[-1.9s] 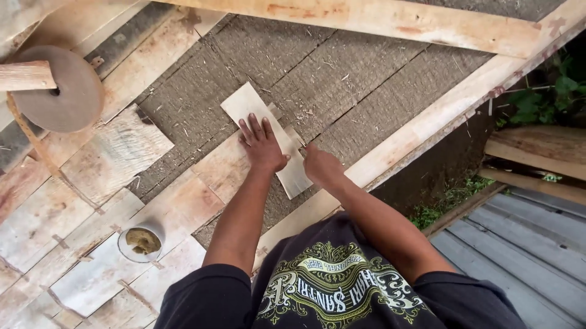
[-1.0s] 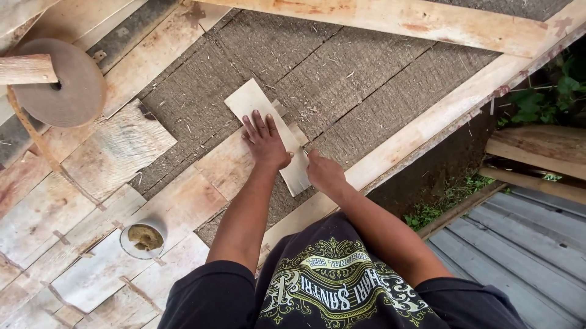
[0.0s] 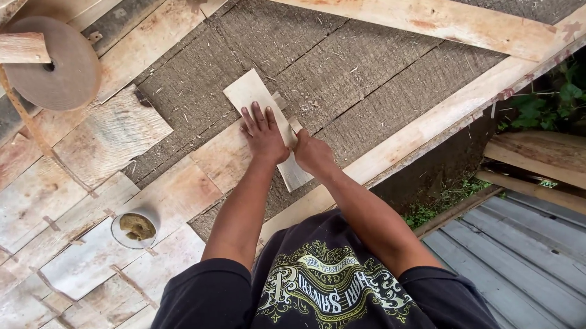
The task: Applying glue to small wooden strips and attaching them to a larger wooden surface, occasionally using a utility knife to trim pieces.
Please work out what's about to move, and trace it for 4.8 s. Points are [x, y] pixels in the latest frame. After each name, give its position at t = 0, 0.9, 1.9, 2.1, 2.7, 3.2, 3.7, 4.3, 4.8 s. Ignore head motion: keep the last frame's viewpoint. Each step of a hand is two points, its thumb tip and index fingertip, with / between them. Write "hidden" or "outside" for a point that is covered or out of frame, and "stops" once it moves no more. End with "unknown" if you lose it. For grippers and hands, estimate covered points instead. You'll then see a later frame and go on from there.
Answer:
red utility knife: [298, 139] [317, 155] [302, 132] [314, 127] [313, 126] [277, 111] [286, 119] [279, 103] [278, 97]
jagged narrow veneer offcut: [295, 124] [295, 124] [294, 129] [303, 117] [331, 80] stops
right hand: [299, 145]/[302, 144] [311, 159]/[319, 157] [294, 138]/[298, 136] [301, 133]/[305, 130] [303, 110]/[306, 111] [280, 111]/[284, 113] [287, 129]/[292, 131] [279, 108]/[278, 90] [277, 104]/[281, 96]

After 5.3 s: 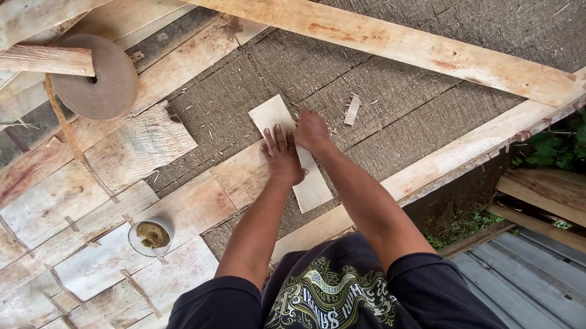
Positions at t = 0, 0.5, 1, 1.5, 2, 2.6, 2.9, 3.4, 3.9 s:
pale wooden strip: [291, 153] [291, 153] [279, 156] stops
red utility knife: [322, 134] [347, 149] [317, 181] [343, 175] [355, 107] [366, 110] [384, 138] [424, 236] [346, 208]
jagged narrow veneer offcut: [353, 110] [353, 110] [353, 110] [353, 110] [350, 106] [345, 104] [367, 127] [427, 208] hidden
small veneer offcut: [301, 124] [301, 124] [301, 124] [301, 124] [301, 124] [328, 88] [363, 117] [413, 205] hidden
left hand: [307, 172]/[287, 132] [307, 174]/[288, 133] [299, 179]/[276, 144] [305, 176]/[285, 141] [328, 126]/[321, 99] [334, 92]/[332, 93] [367, 114]/[369, 112] [414, 203]/[421, 202] [296, 195]/[279, 187]
right hand: [298, 125]/[302, 120] [339, 128]/[341, 128] [308, 185]/[313, 177] [328, 166]/[332, 161] [347, 113]/[356, 96] [355, 94]/[355, 89] [374, 122]/[375, 118] [442, 211]/[442, 209] [330, 195]/[334, 187]

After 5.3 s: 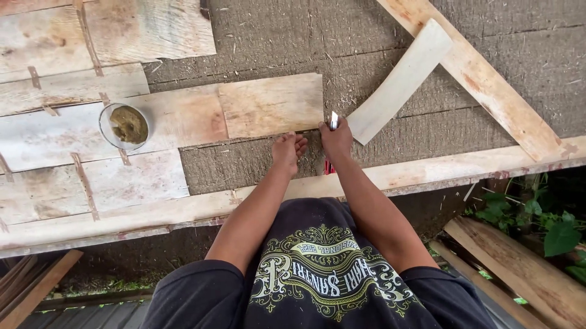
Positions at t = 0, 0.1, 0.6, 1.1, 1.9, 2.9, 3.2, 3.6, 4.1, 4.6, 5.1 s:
pale wooden strip: [403, 83] [403, 83] [403, 83] [403, 83] [403, 77] [345, 62] [301, 76] [297, 71] stops
red utility knife: [331, 142] [331, 141] [320, 159] [343, 120] [357, 144] [354, 138] [324, 143] [325, 134] [319, 126] [330, 161] [334, 161]
tan rectangular veneer piece: [271, 106] [272, 104] [286, 77] [285, 79] [286, 68] [286, 67] [275, 63] [271, 56] stops
left hand: [292, 132]/[294, 135] [291, 131]/[294, 134] [295, 120]/[284, 122] [292, 116]/[280, 113] [273, 112]/[262, 96] [268, 114]/[258, 101] [294, 100]/[270, 79] [307, 104]/[290, 69] stops
right hand: [321, 122]/[329, 123] [318, 124]/[326, 127] [306, 141]/[307, 142] [332, 105]/[345, 84] [354, 122]/[373, 123] [352, 115]/[352, 115] [317, 121]/[319, 118] [315, 122]/[319, 113] [314, 126]/[319, 121] [311, 147]/[319, 131] [312, 148]/[319, 124]

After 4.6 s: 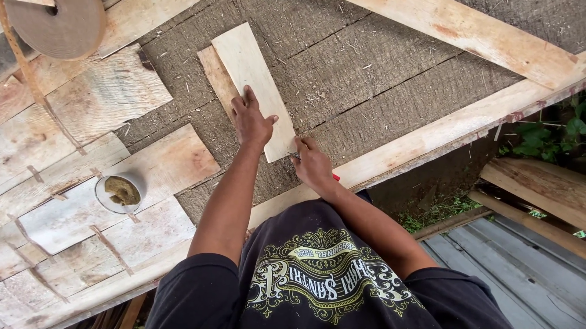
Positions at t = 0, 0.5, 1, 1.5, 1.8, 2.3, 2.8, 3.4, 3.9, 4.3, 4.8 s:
red utility knife: [317, 167] [322, 166] [324, 163] [324, 162] [324, 163] [325, 163] [313, 141] [289, 100] [285, 96] [293, 120] [302, 139]
left hand: [277, 118]/[247, 88] [277, 119]/[247, 90] [279, 120]/[248, 89] [280, 119]/[247, 87] [279, 118]/[248, 89] [280, 123]/[264, 89] [283, 129]/[264, 90] stops
right hand: [294, 160]/[297, 141] [295, 160]/[295, 134] [295, 160]/[297, 133] [296, 160]/[299, 132] [296, 160]/[298, 132] [298, 160]/[297, 133] [297, 119]/[304, 116] [265, 76]/[275, 81] [263, 85]/[272, 91] [268, 107]/[278, 115] [283, 127]/[290, 130]

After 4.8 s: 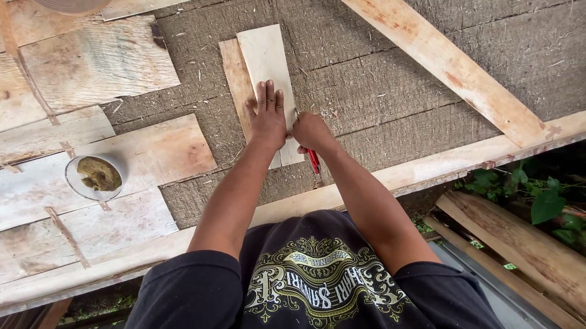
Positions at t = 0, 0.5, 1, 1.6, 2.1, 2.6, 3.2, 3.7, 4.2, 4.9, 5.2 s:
red utility knife: [309, 152] [315, 173] [316, 168] [307, 121] [303, 120] [304, 121] [306, 122] [305, 120] [307, 141] [324, 149] [310, 138]
left hand: [288, 138]/[279, 93] [290, 136]/[280, 92] [289, 137]/[279, 93] [289, 138]/[279, 95] [289, 138]/[279, 94] [291, 140]/[281, 95] [291, 138]/[280, 94] [290, 137]/[279, 94] [289, 136]/[279, 94] [285, 137]/[275, 96] [275, 130]/[264, 103]
right hand: [293, 136]/[298, 140] [301, 151]/[302, 156] [301, 142]/[304, 148] [289, 94]/[291, 98] [291, 91]/[296, 95] [291, 110]/[294, 103] [290, 101]/[293, 102] [292, 88]/[295, 92] [294, 110]/[298, 113] [307, 144]/[317, 144] [302, 139]/[310, 139]

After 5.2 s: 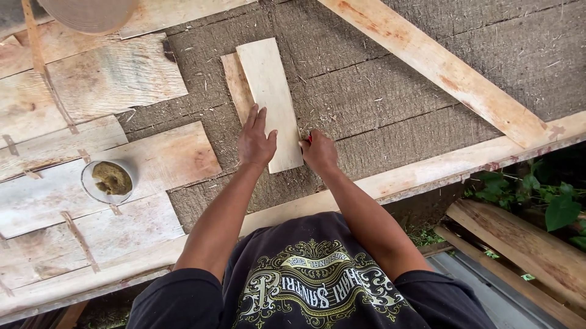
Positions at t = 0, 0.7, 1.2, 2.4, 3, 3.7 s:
pale wooden strip: [270, 105] [242, 98] [228, 100] stops
red utility knife: [309, 142] [308, 114] [299, 95] [306, 111] [316, 119] [373, 191]
thin wood slivers: hidden [305, 142] [305, 142] [296, 97] [286, 89] [364, 174]
left hand: [275, 134]/[264, 108] [255, 122]/[236, 103] [280, 140]/[272, 113] [285, 132]/[277, 128] [283, 131]/[279, 133] [365, 175]/[364, 178]
right hand: [301, 143]/[309, 143] [300, 118]/[305, 116] [290, 103]/[297, 101] [297, 115]/[303, 116] [288, 112]/[293, 108] [367, 181]/[367, 187]

